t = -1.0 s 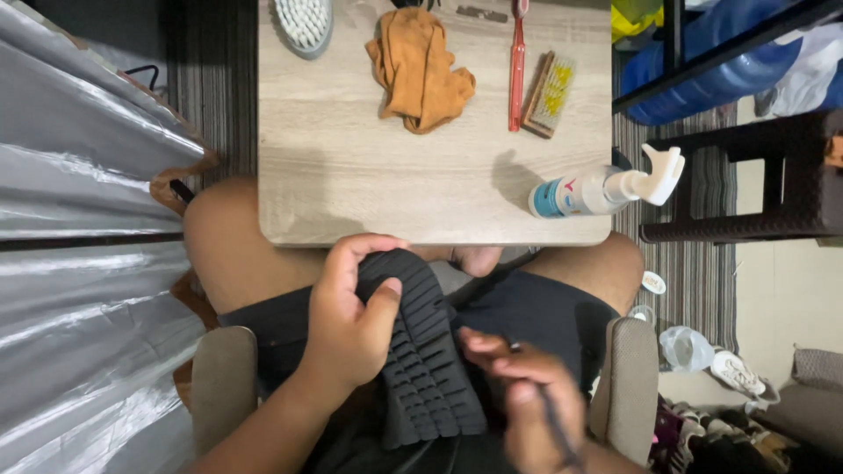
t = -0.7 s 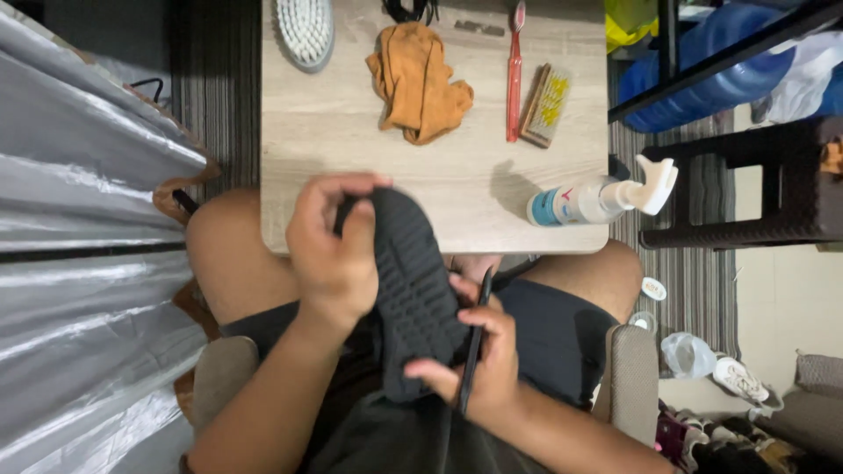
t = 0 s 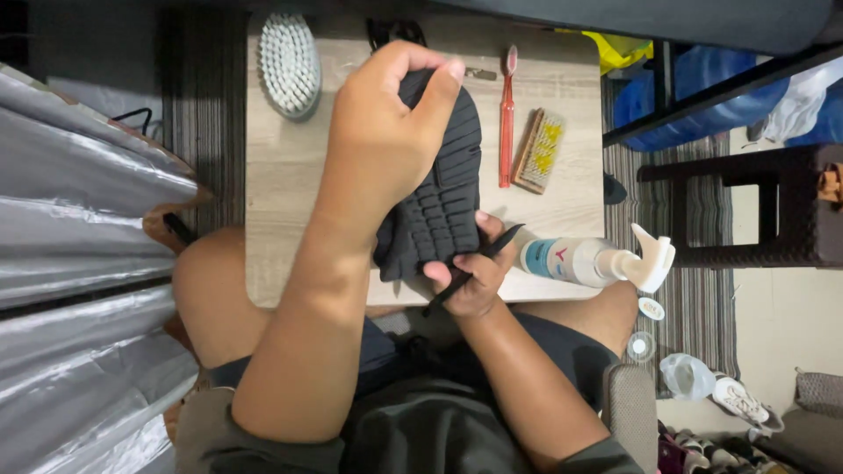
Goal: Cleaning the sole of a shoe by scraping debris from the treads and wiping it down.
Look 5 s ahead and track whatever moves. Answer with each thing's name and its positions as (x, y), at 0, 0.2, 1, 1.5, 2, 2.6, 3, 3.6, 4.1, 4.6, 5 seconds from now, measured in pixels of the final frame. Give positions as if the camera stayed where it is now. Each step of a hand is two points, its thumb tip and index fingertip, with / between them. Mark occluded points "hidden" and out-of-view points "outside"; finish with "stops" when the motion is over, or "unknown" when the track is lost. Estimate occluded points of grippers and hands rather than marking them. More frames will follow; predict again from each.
black shoe with treaded sole: (436, 178) (429, 208) (423, 252) (438, 239) (426, 273) (410, 255) stops
thin black scraping tool: (472, 269) (468, 290) (522, 315) (536, 290) (518, 289) (516, 268) (517, 263) (523, 237) (518, 248) (516, 250) (510, 251)
left hand: (449, 70)/(448, 83) (423, 102)/(431, 95) (373, 157)/(379, 148) (507, 244)/(489, 237) (388, 208)/(385, 198) (363, 178)/(360, 172) (361, 172)/(358, 165) stops
right hand: (437, 275)/(465, 266) (444, 300)/(459, 283) (523, 298)/(524, 276) (552, 279)/(537, 243) (541, 272)/(500, 263) (482, 249)/(476, 235) (480, 238)/(471, 234) (478, 216)/(459, 232) (469, 224)/(454, 239) stops

